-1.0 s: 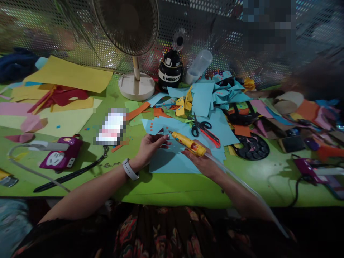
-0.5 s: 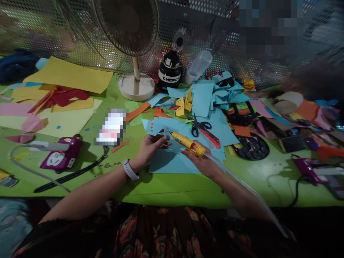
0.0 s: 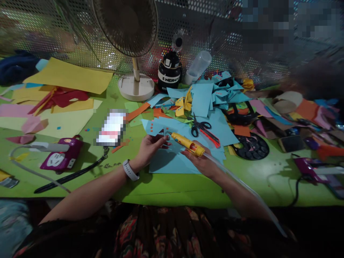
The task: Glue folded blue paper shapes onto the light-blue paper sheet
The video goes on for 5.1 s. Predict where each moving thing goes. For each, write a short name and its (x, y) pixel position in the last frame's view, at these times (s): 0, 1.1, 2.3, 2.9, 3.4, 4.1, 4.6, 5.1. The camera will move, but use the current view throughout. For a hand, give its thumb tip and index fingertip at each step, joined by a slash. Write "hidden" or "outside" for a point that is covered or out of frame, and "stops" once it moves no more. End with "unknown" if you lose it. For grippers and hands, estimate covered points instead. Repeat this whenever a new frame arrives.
folded blue paper shape with orange dots: (156, 128) (155, 127) (146, 122) (147, 123) (143, 122) (142, 122) (145, 123) (150, 126)
left hand: (169, 137)/(167, 136) (168, 135)/(165, 133) (159, 127)/(155, 125) (160, 128)/(157, 127) (157, 126)/(153, 125) (154, 125)/(152, 124) (158, 127)/(154, 126) (163, 132)/(160, 130)

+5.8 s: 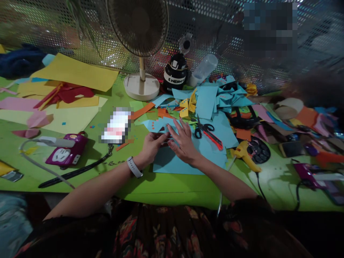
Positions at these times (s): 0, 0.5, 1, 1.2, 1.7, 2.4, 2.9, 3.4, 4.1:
yellow hot glue gun: (244, 152) (244, 152) (244, 152) (244, 152) (244, 152) (244, 152) (244, 151) (260, 141) (197, 140)
folded blue paper shape with orange dots: (157, 126) (160, 127) (160, 130) (159, 131) (167, 126) (162, 125) stops
right hand: (167, 144)/(165, 125) (178, 131)/(174, 120) (176, 133)/(175, 121) (175, 134)/(174, 121) (179, 129)/(179, 118) (242, 144)/(240, 135) (241, 157)/(247, 148) (246, 143)/(242, 143) (187, 147)/(185, 149)

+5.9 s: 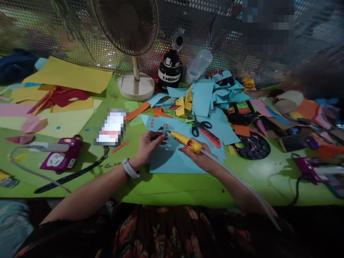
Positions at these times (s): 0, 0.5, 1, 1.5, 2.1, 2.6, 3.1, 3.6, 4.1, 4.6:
yellow hot glue gun: (189, 143) (224, 139) (237, 149) (236, 146) (235, 148) (235, 148) (239, 152) stops
folded blue paper shape with orange dots: (156, 125) (154, 124) (153, 123) (153, 123) (151, 122) (151, 122) (147, 121) (147, 120) (149, 122) (156, 126)
left hand: (167, 135)/(163, 132) (165, 133)/(161, 127) (165, 133)/(161, 128) (165, 132)/(161, 128) (164, 131)/(159, 126) (164, 131)/(160, 126) (160, 128)/(157, 125) (160, 127)/(155, 125) (161, 129)/(156, 125) (167, 135)/(162, 131)
right hand: (179, 148)/(186, 150) (219, 143)/(224, 139) (238, 156)/(240, 146) (234, 146)/(240, 137) (234, 145)/(234, 140) (229, 152)/(233, 142) (195, 149)/(196, 134) (162, 152)/(161, 137) (189, 124)/(172, 127) (181, 135)/(171, 122)

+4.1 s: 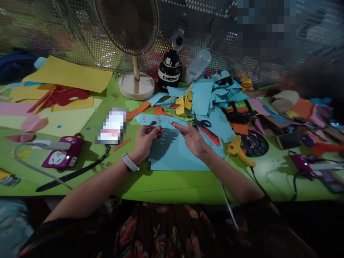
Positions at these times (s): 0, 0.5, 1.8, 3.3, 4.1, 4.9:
folded blue paper shape with orange dots: (150, 120) (157, 124) (158, 125) (156, 130) (166, 139) (220, 91)
left hand: (162, 127)/(157, 124) (168, 133)/(163, 129) (171, 135)/(165, 129) (170, 133)/(165, 134) (178, 147)/(173, 147) (163, 127)/(159, 123)
right hand: (189, 122)/(173, 125) (182, 132)/(172, 120) (177, 136)/(169, 126) (209, 129)/(203, 126) (187, 149)/(183, 140) (212, 90)/(222, 84)

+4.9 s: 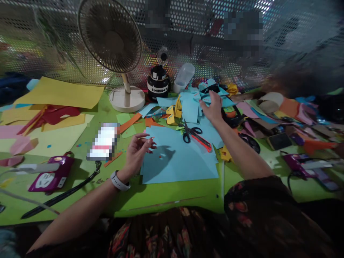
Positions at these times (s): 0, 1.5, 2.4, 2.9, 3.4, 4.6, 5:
light-blue paper sheet: (179, 156) (179, 156) (179, 156) (179, 156) (178, 166) (178, 164) (191, 176)
left hand: (151, 140)/(149, 136) (169, 159)/(165, 138) (153, 169)/(150, 143) (139, 142)/(138, 134) (161, 166)/(158, 142) (158, 178)/(159, 151) (167, 170)/(178, 162)
right hand: (198, 99)/(208, 93) (176, 149)/(174, 136) (176, 149)/(175, 137) (176, 149)/(175, 137) (172, 153)/(170, 139) (183, 176)/(176, 164) (201, 172)/(189, 156)

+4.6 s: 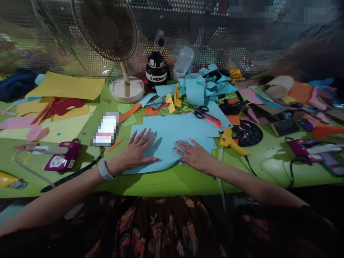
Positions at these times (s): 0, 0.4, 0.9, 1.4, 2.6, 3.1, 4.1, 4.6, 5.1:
light-blue paper sheet: (171, 143) (178, 148) (175, 159) (179, 154) (176, 124) (172, 135) (174, 135) stops
left hand: (157, 161)/(158, 137) (164, 154)/(175, 147) (155, 158)/(166, 156) (153, 162)/(169, 157) (156, 136)/(145, 133) (160, 142)/(154, 125) (173, 158)/(176, 144) stops
right hand: (180, 161)/(174, 150) (195, 152)/(185, 140) (204, 160)/(191, 147) (199, 157)/(189, 147) (191, 139)/(199, 146) (185, 144)/(192, 147) (181, 152)/(177, 136) stops

